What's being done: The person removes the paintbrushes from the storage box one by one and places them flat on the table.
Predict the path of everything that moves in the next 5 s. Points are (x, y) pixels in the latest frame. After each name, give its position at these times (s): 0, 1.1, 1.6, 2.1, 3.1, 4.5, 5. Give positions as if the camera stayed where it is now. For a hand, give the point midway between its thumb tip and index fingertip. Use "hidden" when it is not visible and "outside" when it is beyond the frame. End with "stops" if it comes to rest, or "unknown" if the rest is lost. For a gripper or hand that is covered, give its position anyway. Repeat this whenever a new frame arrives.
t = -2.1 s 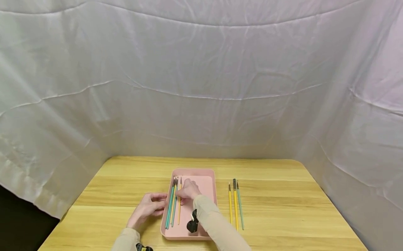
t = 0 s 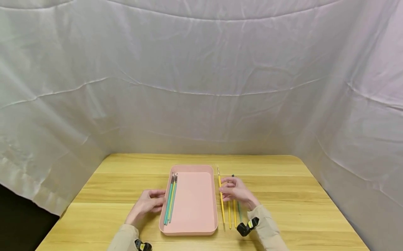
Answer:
thin yellow paintbrush: (222, 199) (241, 199) stops
right hand: (220, 187) (240, 191) (241, 193) (241, 194) (241, 194) (233, 187) (223, 184)

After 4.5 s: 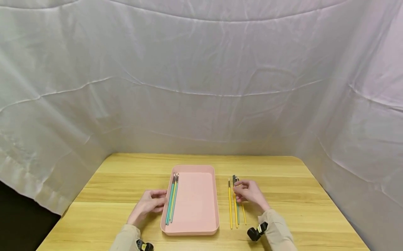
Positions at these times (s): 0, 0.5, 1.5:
right hand: (234, 187) (224, 184) (200, 184)

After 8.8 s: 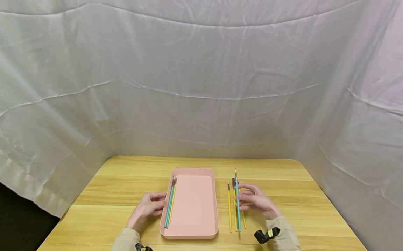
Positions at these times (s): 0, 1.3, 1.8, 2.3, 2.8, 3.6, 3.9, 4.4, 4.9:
teal paintbrush: (237, 202) (247, 203) (247, 203) (245, 205) stops
right hand: (237, 193) (246, 196) (246, 196) (244, 197) (243, 198) (243, 199) (243, 199) (243, 198) (241, 193)

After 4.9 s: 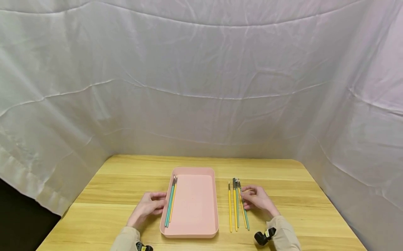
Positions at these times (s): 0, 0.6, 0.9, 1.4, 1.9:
right hand: (242, 193) (234, 189) (229, 188) (222, 188) (208, 189)

